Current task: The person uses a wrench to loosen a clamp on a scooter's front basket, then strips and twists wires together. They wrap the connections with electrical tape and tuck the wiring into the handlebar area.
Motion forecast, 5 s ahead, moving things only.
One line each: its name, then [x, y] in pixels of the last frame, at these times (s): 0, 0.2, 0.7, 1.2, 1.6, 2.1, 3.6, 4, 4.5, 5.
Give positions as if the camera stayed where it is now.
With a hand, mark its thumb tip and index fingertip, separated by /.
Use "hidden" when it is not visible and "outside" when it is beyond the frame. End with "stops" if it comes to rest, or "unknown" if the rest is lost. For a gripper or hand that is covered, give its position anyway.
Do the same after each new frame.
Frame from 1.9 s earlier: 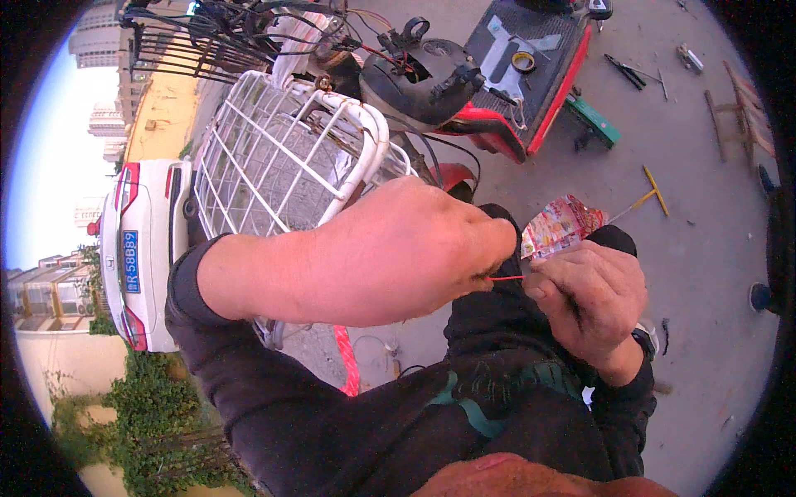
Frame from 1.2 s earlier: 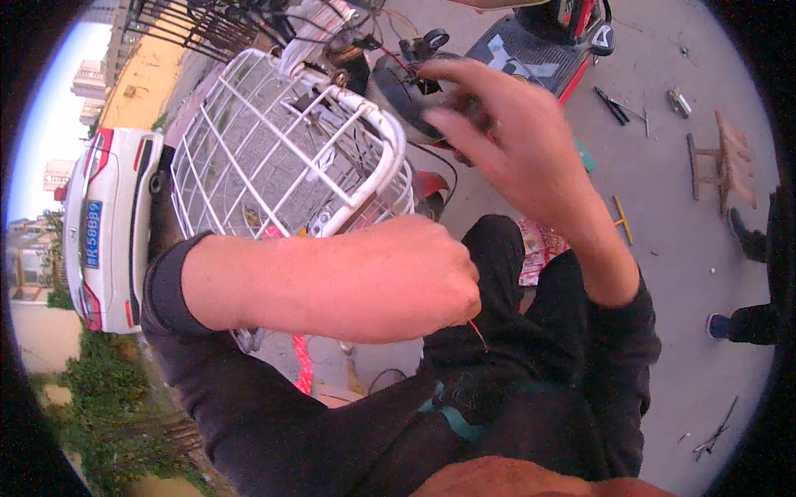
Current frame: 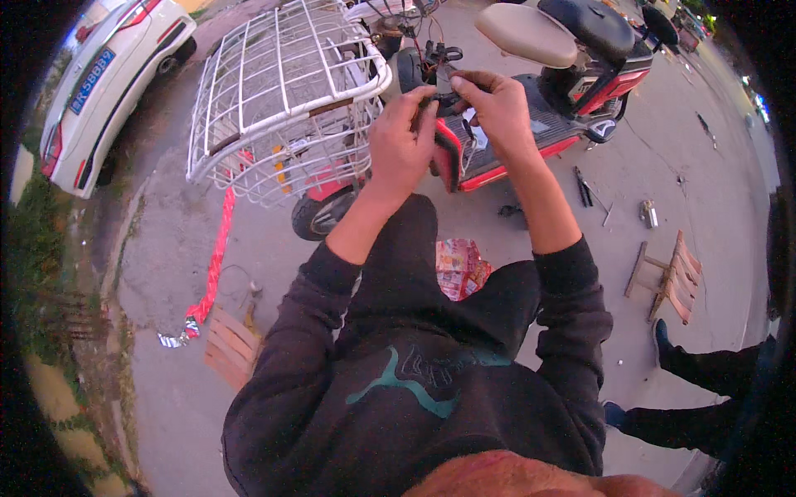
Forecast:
thin red wire: hidden hidden hidden hidden hidden hidden hidden [436, 120] [471, 129] [463, 133]
white wires in black sleeve: [445, 97] [454, 94] [472, 88] [464, 85] hidden hidden hidden hidden hidden hidden
left hand: [436, 118]/[430, 102] [460, 86]/[456, 69] [463, 85]/[464, 75] [460, 84]/[459, 76] [457, 82]/[456, 70] [461, 74]/[460, 68] [460, 92]/[455, 79] [413, 97]/[456, 75] [416, 116]/[458, 80] [456, 113]/[457, 90]
right hand: [454, 79]/[451, 77] [465, 81]/[460, 81] [480, 75]/[474, 81] [501, 83]/[506, 67] [475, 85]/[476, 76] [466, 78]/[477, 74] [474, 87]/[480, 80] [471, 93]/[466, 99] [471, 94]/[462, 103] [465, 95]/[458, 101]

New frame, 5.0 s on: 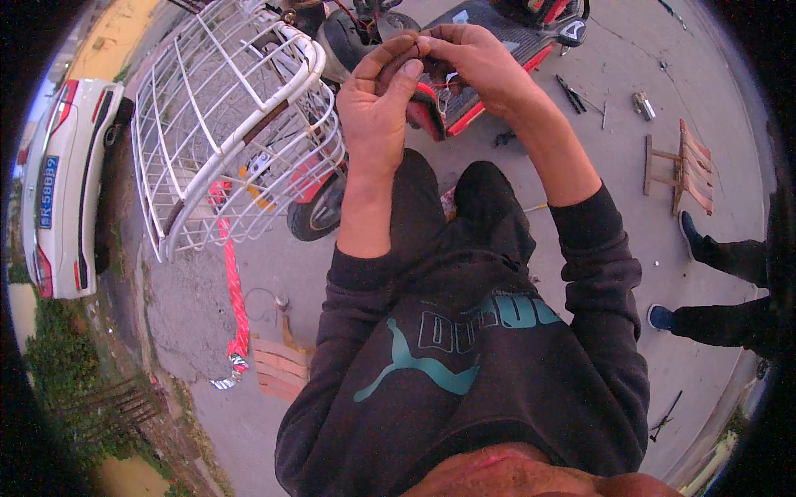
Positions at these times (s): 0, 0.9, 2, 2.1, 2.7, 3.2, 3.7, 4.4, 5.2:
left hand: [414, 64]/[405, 38] [405, 60]/[399, 59] [404, 64]/[395, 55] [403, 65]/[397, 49] [404, 63]/[405, 51] [409, 63]/[408, 54] [411, 66]/[413, 55] [412, 66]/[414, 54] [413, 77]/[411, 44]
right hand: [416, 40]/[411, 50] [419, 46]/[410, 60] [415, 57]/[414, 56] [419, 55]/[420, 49] [424, 46]/[420, 55] [448, 61]/[423, 35] [435, 62]/[427, 85] [436, 65]/[435, 69] [430, 89]/[438, 70]

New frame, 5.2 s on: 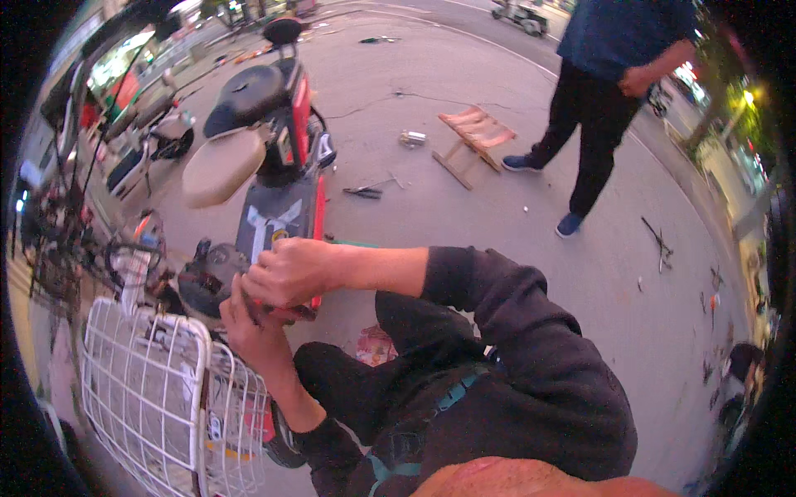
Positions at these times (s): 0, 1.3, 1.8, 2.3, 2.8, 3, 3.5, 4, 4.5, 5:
left hand: [256, 298]/[237, 276] [294, 266]/[283, 250] [304, 261]/[293, 244] [291, 265]/[280, 248] [242, 303]/[231, 291] [245, 305]/[237, 295] [253, 299]/[245, 286] [262, 301]/[255, 294] [253, 310]/[247, 296] [256, 314]/[247, 298]
right hand: [273, 296]/[266, 279] [233, 280]/[238, 269] [247, 269]/[254, 260] [239, 276]/[248, 267] [257, 301]/[259, 290] [246, 305]/[256, 307] [276, 285]/[259, 275] [259, 279]/[272, 288] [271, 292]/[265, 274] [251, 286]/[256, 302]

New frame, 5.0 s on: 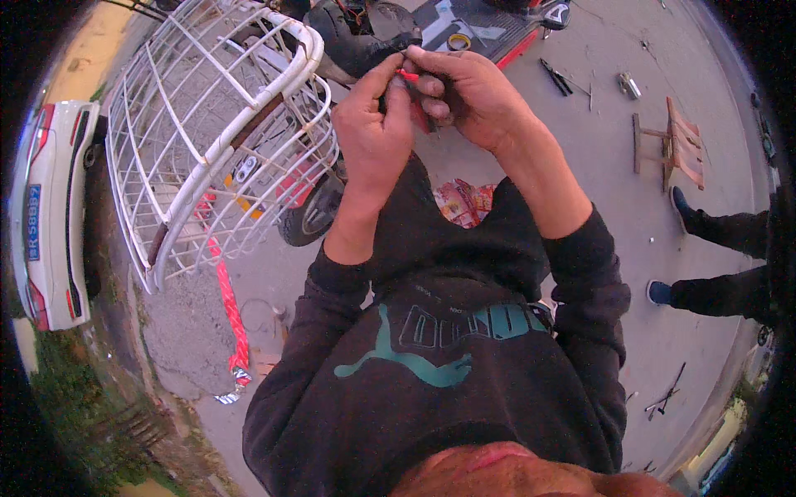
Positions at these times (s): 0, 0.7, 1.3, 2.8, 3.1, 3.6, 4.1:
left hand: [393, 81]/[396, 60] [395, 79]/[395, 55] [395, 80]/[396, 52] [394, 89]/[378, 53] [386, 92]/[367, 56] [378, 98]/[364, 66] [379, 104]/[363, 71]
right hand: [415, 51]/[406, 71] [418, 80]/[411, 45] [430, 61]/[430, 39] [390, 64]/[382, 68] [381, 65]/[378, 69] [386, 54]/[373, 69] [395, 53]/[380, 63]

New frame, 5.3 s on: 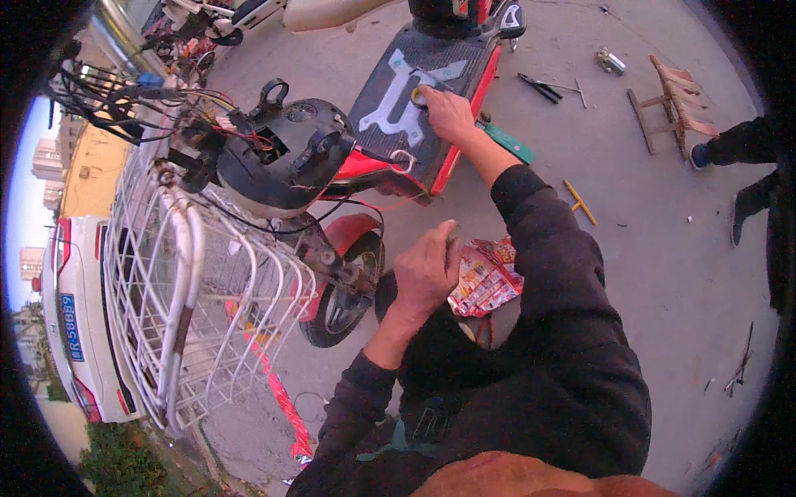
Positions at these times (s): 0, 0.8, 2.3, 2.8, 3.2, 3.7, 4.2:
roll of black tape with yellow core: [420, 96] [508, 172] [486, 120] [465, 133] [453, 87] [478, 40] [483, 70]
strip of black electrical tape: hidden hidden hidden [467, 96] [480, 72] [490, 71] [499, 71]
left hand: [455, 241]/[451, 220] [504, 179]/[509, 168] [495, 144]/[482, 139] [418, 149]/[456, 127] [421, 87]/[446, 82] [451, 7]/[475, 25] [494, 90]/[475, 85]
right hand: [433, 105]/[422, 87] [561, 212]/[573, 182] [498, 91]/[491, 95] [482, 80]/[481, 92] [511, 57]/[495, 52] [497, 49]/[489, 35] [501, 78]/[501, 75]

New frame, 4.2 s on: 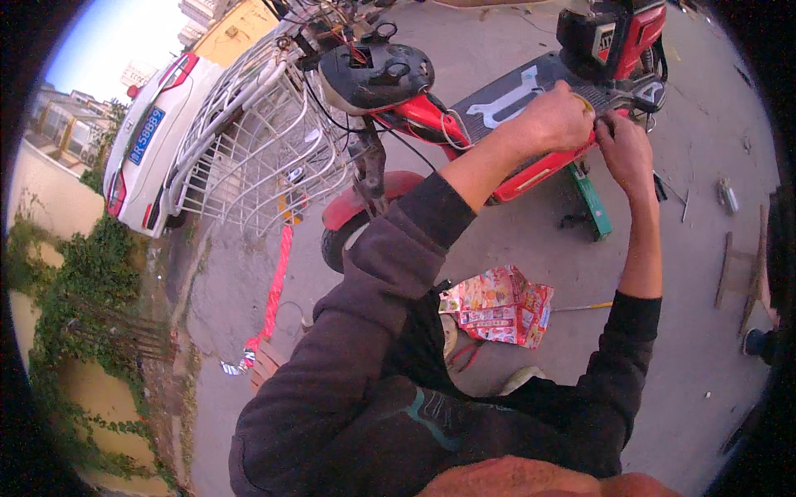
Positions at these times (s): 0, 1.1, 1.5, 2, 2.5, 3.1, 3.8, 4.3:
thin red wire: [443, 137] [443, 137] hidden hidden hidden [434, 142] [410, 138] [408, 145]
roll of black tape with yellow core: [585, 107] [528, 105] [528, 106] [528, 106] [528, 106] [528, 106] hidden hidden
strip of black electrical tape: [601, 117] [630, 145] [591, 145] [506, 211] [441, 175] [470, 137] [393, 94] [375, 103]
white wires in black sleeve: [458, 125] [458, 125] [458, 125] [458, 125] [458, 125] [458, 125] [395, 121] hidden
left hand: [587, 130]/[576, 120] [540, 118]/[531, 106] [554, 135]/[554, 112] [468, 228]/[483, 196] [422, 166]/[422, 172] [409, 111]/[400, 113] [375, 111]/[377, 105] [363, 117]/[368, 105]
right hand: [598, 123]/[603, 122] [637, 133]/[631, 126] [600, 134]/[589, 112] [498, 192]/[448, 156] [448, 162]/[433, 178] [482, 130]/[476, 140] [395, 89]/[406, 93] [374, 99]/[380, 106]

